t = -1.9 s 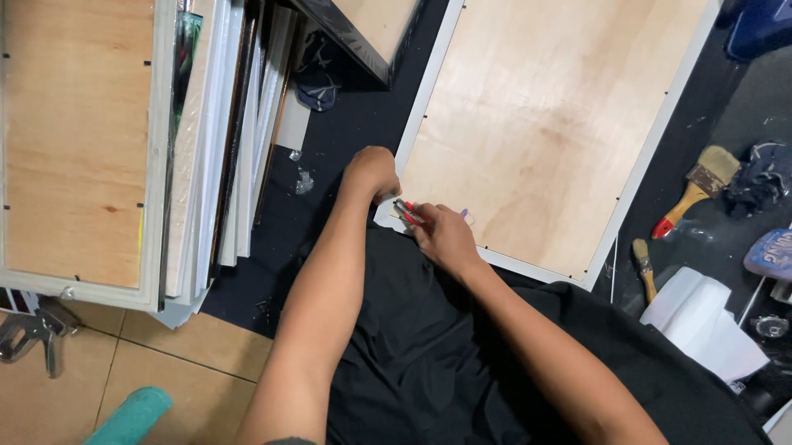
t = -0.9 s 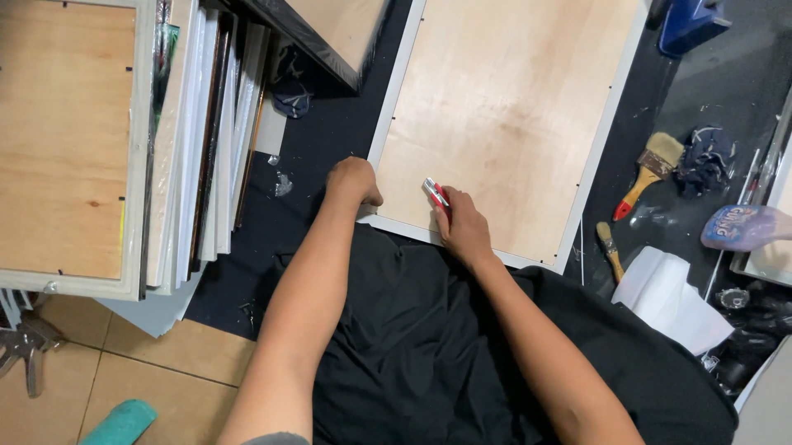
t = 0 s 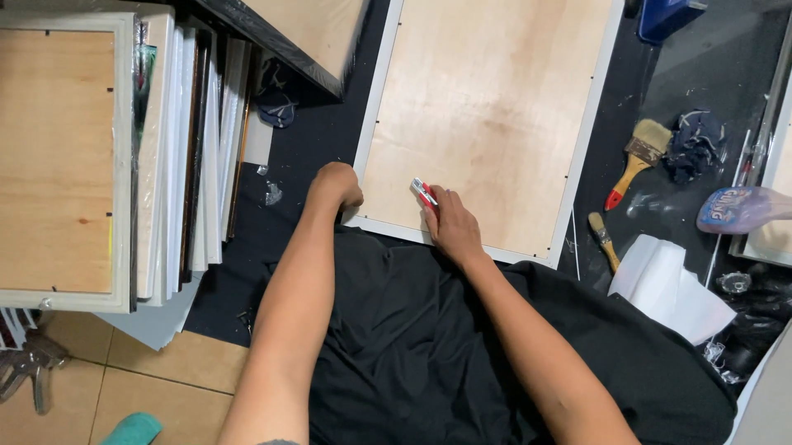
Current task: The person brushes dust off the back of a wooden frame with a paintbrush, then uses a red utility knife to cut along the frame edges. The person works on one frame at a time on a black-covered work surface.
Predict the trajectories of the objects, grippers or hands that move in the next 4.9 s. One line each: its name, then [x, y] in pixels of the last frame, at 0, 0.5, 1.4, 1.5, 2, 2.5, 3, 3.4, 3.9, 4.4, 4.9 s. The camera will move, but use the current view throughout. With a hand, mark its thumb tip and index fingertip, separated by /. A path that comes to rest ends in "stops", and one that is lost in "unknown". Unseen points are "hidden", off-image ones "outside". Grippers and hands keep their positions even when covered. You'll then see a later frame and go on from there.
red utility knife with purple cord: [427, 195] [426, 182] [394, 125] [395, 124] [434, 122] [438, 131] [438, 132] [452, 100] [427, 37] [418, 28] [413, 31]
left hand: [352, 203]/[345, 192] [374, 136]/[348, 115] [385, 149]/[363, 137] [385, 148]/[363, 136] [384, 125]/[357, 116] [372, 124]/[365, 120] [367, 124]/[363, 119] [406, 113]/[367, 82] [442, 129]/[416, 87] stops
right hand: [425, 209]/[431, 188] [423, 195]/[433, 176] [397, 138]/[396, 126] [394, 137]/[394, 128] [431, 133]/[440, 120] [435, 142]/[447, 127] [435, 142]/[447, 126] [446, 112]/[458, 95] [434, 50]/[436, 33] [424, 39]/[424, 24] [419, 39]/[421, 40]

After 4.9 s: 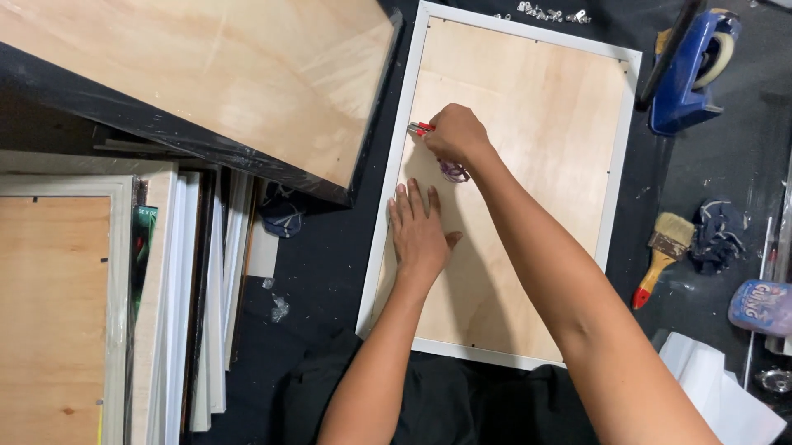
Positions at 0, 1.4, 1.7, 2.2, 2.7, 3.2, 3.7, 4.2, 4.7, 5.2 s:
red utility knife with purple cord: [424, 130] [452, 125] [451, 125] [451, 135] [456, 106] [452, 39] [445, 33] [457, 26] stops
left hand: [460, 235]/[431, 190] [412, 122]/[395, 125] [406, 120]/[395, 123] [435, 163]/[397, 135] [476, 215]/[442, 171] stops
right hand: [431, 138]/[432, 137] [455, 136]/[465, 116] [454, 137]/[464, 117] [451, 143]/[462, 119] [452, 117]/[461, 97] [457, 47]/[455, 31] [457, 38]/[448, 29] [444, 41]/[448, 36] [433, 37]/[430, 27] [434, 36]/[430, 28]

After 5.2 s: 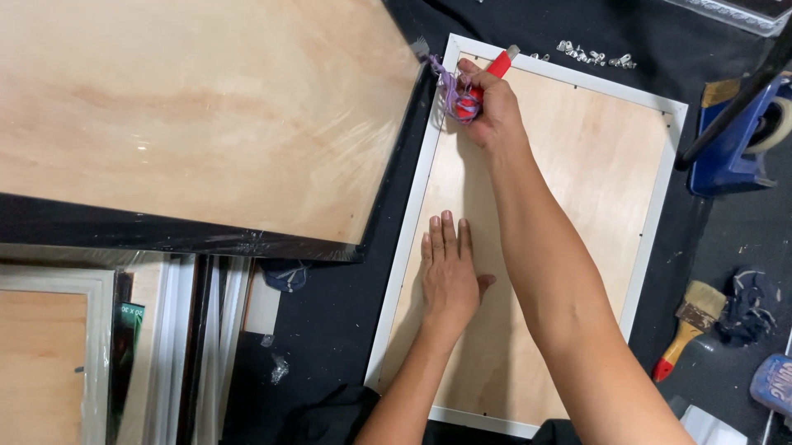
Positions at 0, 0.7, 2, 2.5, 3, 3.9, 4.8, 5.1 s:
red utility knife with purple cord: [494, 73] [503, 68] [596, 192] [500, 88] [490, 85] [491, 111] [485, 92] [510, 72]
left hand: [494, 274]/[462, 221] [492, 274]/[460, 218] [487, 282]/[452, 229] [483, 275]/[442, 220] [483, 275]/[444, 220] stops
right hand: [466, 77]/[461, 64] [478, 86]/[475, 63] [570, 204]/[566, 187] [476, 97]/[468, 85] [460, 98]/[463, 77] [481, 101]/[488, 105] [489, 82]/[480, 89] [488, 82]/[505, 72]

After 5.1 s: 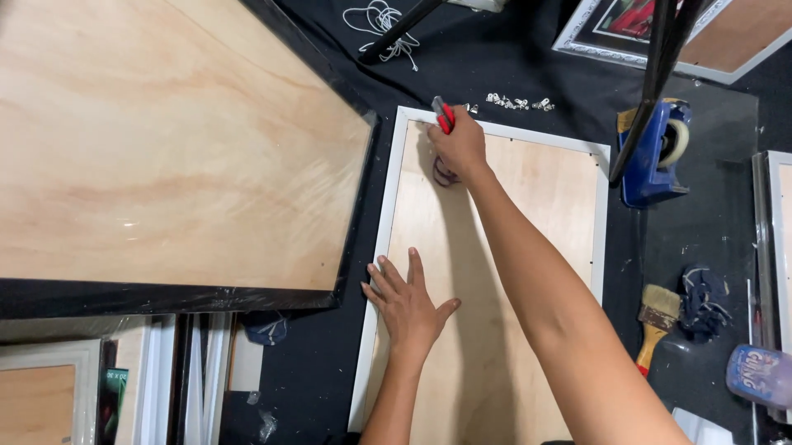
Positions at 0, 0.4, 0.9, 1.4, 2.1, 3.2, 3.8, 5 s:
red utility knife with purple cord: [445, 119] [429, 124] [429, 117] [492, 149] [518, 156] [522, 134] [523, 131] [594, 173]
left hand: [458, 304]/[410, 251] [459, 304]/[410, 252] [457, 298]/[409, 248] [466, 304]/[422, 250] [496, 320]/[467, 269] [494, 316]/[465, 266] [489, 316]/[464, 262] [505, 328]/[481, 275]
right hand: [428, 129]/[442, 119] [429, 132]/[438, 117] [427, 123]/[436, 121] [481, 164]/[497, 147] [510, 165]/[517, 157] [513, 141]/[523, 129] [514, 135]/[525, 138] [588, 180]/[597, 170]

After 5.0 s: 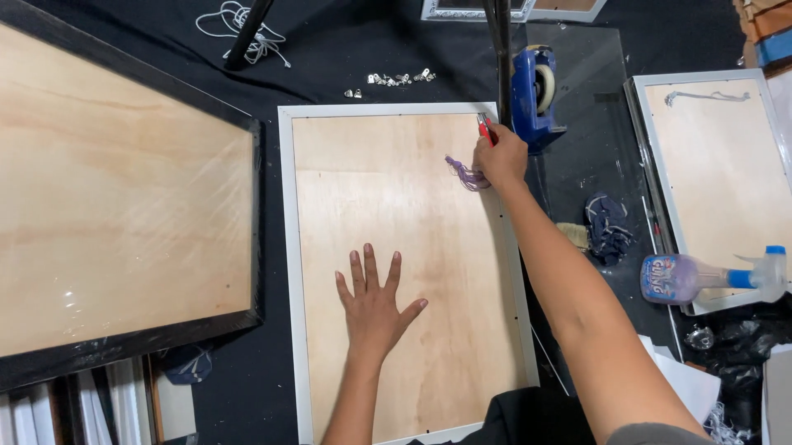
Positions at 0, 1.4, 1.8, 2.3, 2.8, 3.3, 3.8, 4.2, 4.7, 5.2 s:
red utility knife with purple cord: [488, 131] [479, 102] [479, 100] [466, 101] [462, 100] [461, 96] [473, 258] [449, 208] [434, 176] [451, 135]
left hand: [429, 300]/[397, 255] [427, 297]/[397, 253] [426, 297]/[397, 252] [424, 296]/[395, 250] [427, 297]/[394, 246] [427, 296]/[394, 245] [439, 288]/[433, 261] [454, 228]/[440, 209] [436, 186]/[420, 177] [440, 137]/[439, 128]
right hand: [483, 138]/[490, 127] [474, 121]/[489, 108] [476, 118]/[492, 99] [477, 108]/[483, 98] [477, 115]/[478, 96] [478, 112]/[482, 87] [471, 258]/[468, 242] [471, 250]/[493, 230] [480, 247]/[504, 239] [469, 248]/[502, 237]

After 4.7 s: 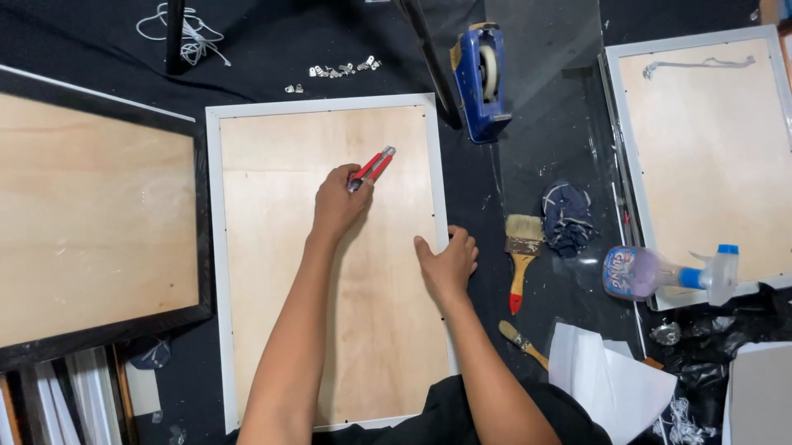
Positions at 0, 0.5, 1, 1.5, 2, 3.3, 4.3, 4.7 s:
red utility knife with purple cord: [372, 168] [393, 124] [401, 120] [401, 119] [402, 114] [392, 157] stops
left hand: [372, 180]/[361, 169] [379, 127]/[382, 116] [390, 126]/[386, 114] [391, 122]/[387, 111] [393, 119]/[390, 106] [389, 168]/[376, 155] [388, 165]/[376, 153] [383, 163]/[370, 147]
right hand: [419, 240]/[449, 230] [411, 240]/[447, 228] [409, 240]/[447, 228] [410, 239]/[448, 227] [410, 238]/[448, 226] [418, 113]/[435, 123] [428, 117]/[431, 122] [419, 125]/[439, 122]

